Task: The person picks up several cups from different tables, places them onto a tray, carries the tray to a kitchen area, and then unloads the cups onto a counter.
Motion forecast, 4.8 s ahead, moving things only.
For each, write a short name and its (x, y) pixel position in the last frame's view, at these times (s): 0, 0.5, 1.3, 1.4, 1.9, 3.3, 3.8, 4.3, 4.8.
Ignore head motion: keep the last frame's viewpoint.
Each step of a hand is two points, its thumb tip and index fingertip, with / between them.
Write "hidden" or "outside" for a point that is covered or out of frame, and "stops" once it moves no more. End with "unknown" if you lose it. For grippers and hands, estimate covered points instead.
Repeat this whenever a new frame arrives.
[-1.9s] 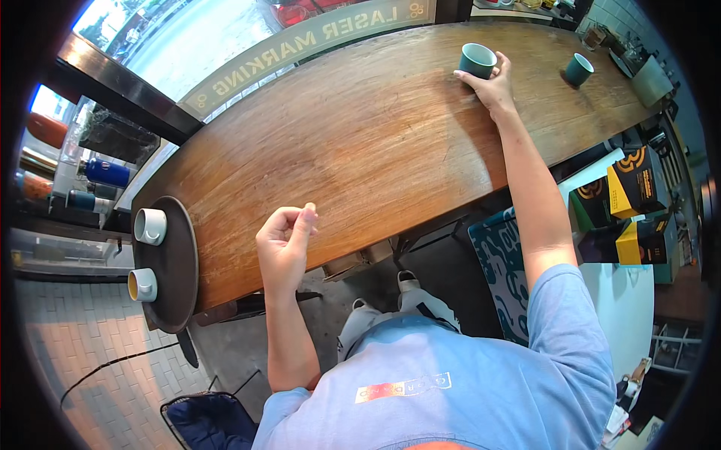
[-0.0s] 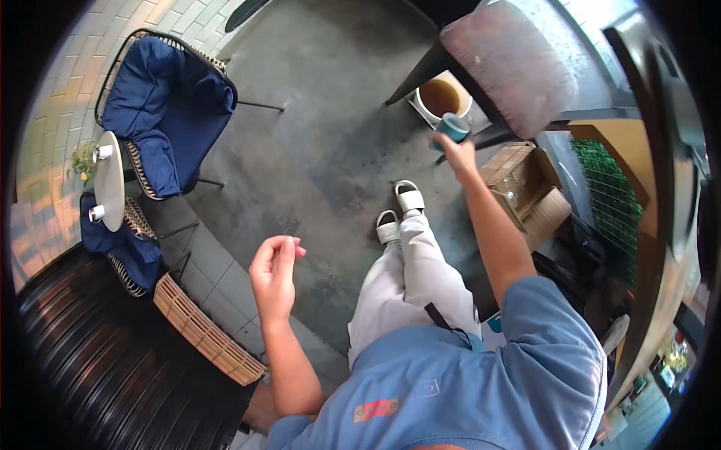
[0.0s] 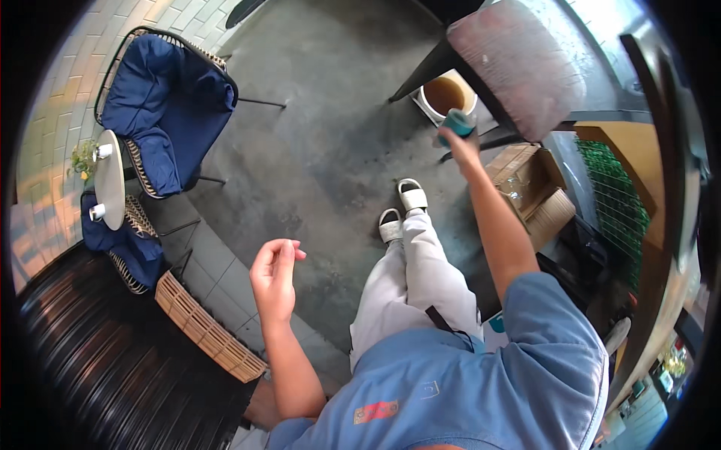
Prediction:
teal cup: (456, 125) (452, 98) (475, 161) (519, 185) hidden hidden hidden hidden hidden
left hand: (288, 244)/(294, 244) (302, 235)/(309, 234) (296, 229)/(304, 224) (300, 217)/(310, 213) (552, 116)/(543, 115) (176, 312)/(195, 306) (145, 289)/(166, 298) (106, 277)/(121, 285) (104, 292)/(110, 291)
right hand: (435, 128)/(450, 117) (451, 86)/(446, 93) (449, 170)/(484, 136) (488, 193)/(530, 151) unknown

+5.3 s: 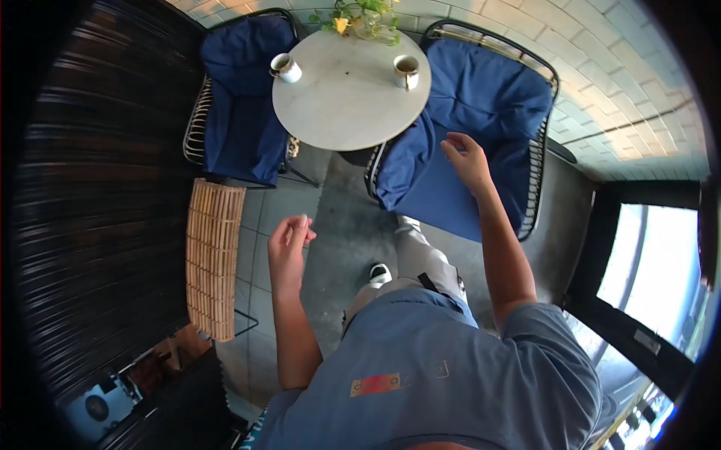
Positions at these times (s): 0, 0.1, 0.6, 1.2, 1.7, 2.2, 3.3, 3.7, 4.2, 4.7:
white mug with gold handle: (407, 72) (407, 72) (408, 76) (432, 98) (499, 315) (478, 424) (534, 364) (530, 361) (526, 358) (525, 401)
left hand: (304, 215)/(310, 219) (301, 202)/(306, 206) (291, 191)/(296, 196) (280, 185)/(285, 187) (393, 206)/(390, 213) (487, 369)/(483, 367) (513, 349)/(510, 350) (501, 359)/(497, 360) (504, 360)/(500, 361) (554, 361)/(552, 362)
right hand: (442, 141)/(447, 133) (424, 115)/(430, 110) (401, 90)/(405, 97) (430, 114)/(432, 125) (477, 304)/(470, 316) (471, 408)/(456, 411) (526, 358)/(521, 362) (518, 351)/(517, 349) (524, 351)/(521, 354) (517, 396)/(509, 395)

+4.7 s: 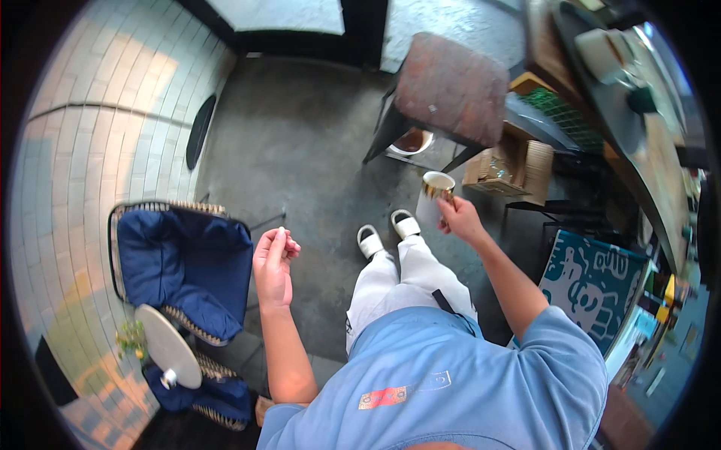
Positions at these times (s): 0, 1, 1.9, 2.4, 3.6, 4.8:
white mug with gold handle: (435, 197) (651, 113) (635, 87) stops
white mug with yellow interior: (603, 53) (603, 53) (573, 23) (593, 31) stops
left hand: (280, 230)/(286, 230) (558, 58)/(546, 45) (570, 45)/outside (582, 34)/outside (673, 238)/(665, 240) (668, 229)/(661, 234)
right hand: (439, 197)/(439, 208) (635, 116)/(624, 122) (621, 90)/(611, 96) (633, 125)/(635, 132) (661, 286)/(656, 288) (680, 213)/(683, 223)

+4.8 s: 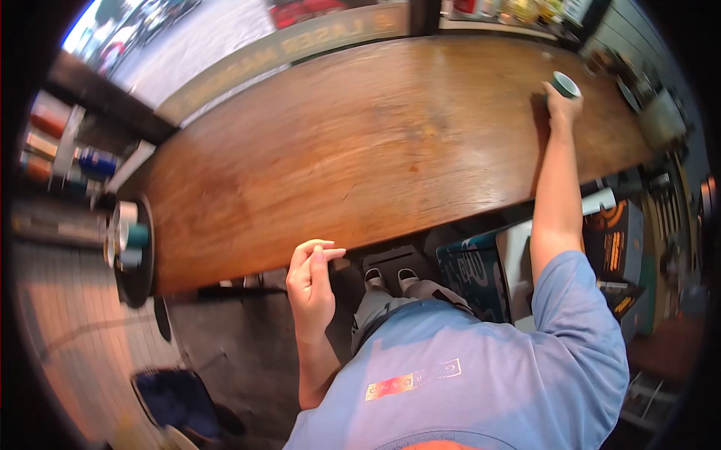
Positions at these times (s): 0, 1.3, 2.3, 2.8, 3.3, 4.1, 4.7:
teal cup: (564, 87) (194, 357) (224, 292) (218, 311) (137, 344) (124, 270) (110, 300)
left hand: (315, 248)/(340, 253) (228, 444)/(240, 442) (217, 404)/(220, 403) (209, 406)/(213, 404) (164, 382)/(166, 378) (155, 365)/(158, 360) (154, 361)/(156, 356)
right hand: (545, 80)/(568, 85) (206, 362)/(190, 337) (220, 281)/(226, 286) (219, 312)/(224, 298) (148, 344)/(139, 320) (129, 277)/(127, 249) (134, 334)/(130, 328)

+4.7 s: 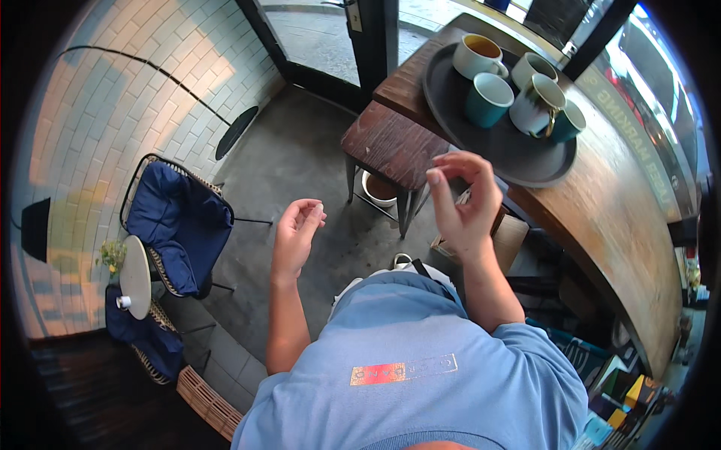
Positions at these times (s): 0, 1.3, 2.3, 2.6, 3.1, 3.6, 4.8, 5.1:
left hand: (317, 205)/(320, 200) (169, 366)/(173, 365) (129, 324)/(133, 324) (133, 310)/(134, 310) (136, 303)/(137, 301) (147, 300)/(148, 295) (137, 282)/(140, 278) (157, 261)/(162, 256)
right hand: (430, 170)/(445, 160) (153, 293)/(153, 287) (134, 297)/(133, 289) (136, 303)/(129, 290) (139, 302)/(135, 288) (147, 298)/(144, 282) (175, 279)/(182, 280) (214, 287)/(220, 285)

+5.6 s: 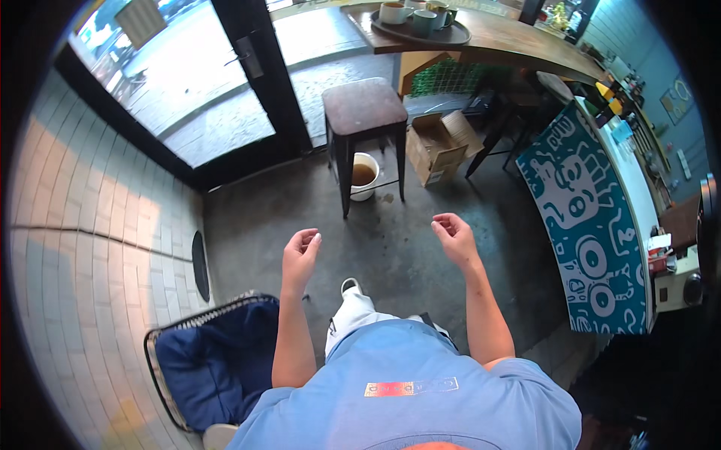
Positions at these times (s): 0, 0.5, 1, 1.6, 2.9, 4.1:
teal cup: (449, 16) (449, 16) (449, 16) (449, 16) (462, 15) (587, 185)
teal cup: (424, 22) (424, 22) (424, 22) (424, 22) (429, 26) (513, 144)
white mug with gold handle: (437, 16) (437, 16) (437, 16) (437, 16) (446, 17) (562, 163)
white mug with yellow interior: (393, 12) (393, 12) (393, 12) (393, 12) (398, 13) (531, 103)
white mug with gray interior: hidden (418, 6) (418, 6) (418, 6) (427, 6) (573, 130)
round dark serving tray: (420, 28) (420, 28) (420, 28) (417, 42) (427, 40) (531, 153)
left hand: (318, 231)/(318, 227) (339, 125)/(339, 123) (376, 41)/(366, 42) (366, 35)/(352, 42) (369, 29)/(364, 37) (494, 106)/(491, 108)
right hand: (434, 220)/(434, 216) (459, 120)/(465, 114) (469, 41)/(477, 40) (458, 39)/(466, 42) (474, 36)/(470, 37) (581, 224)/(581, 222)

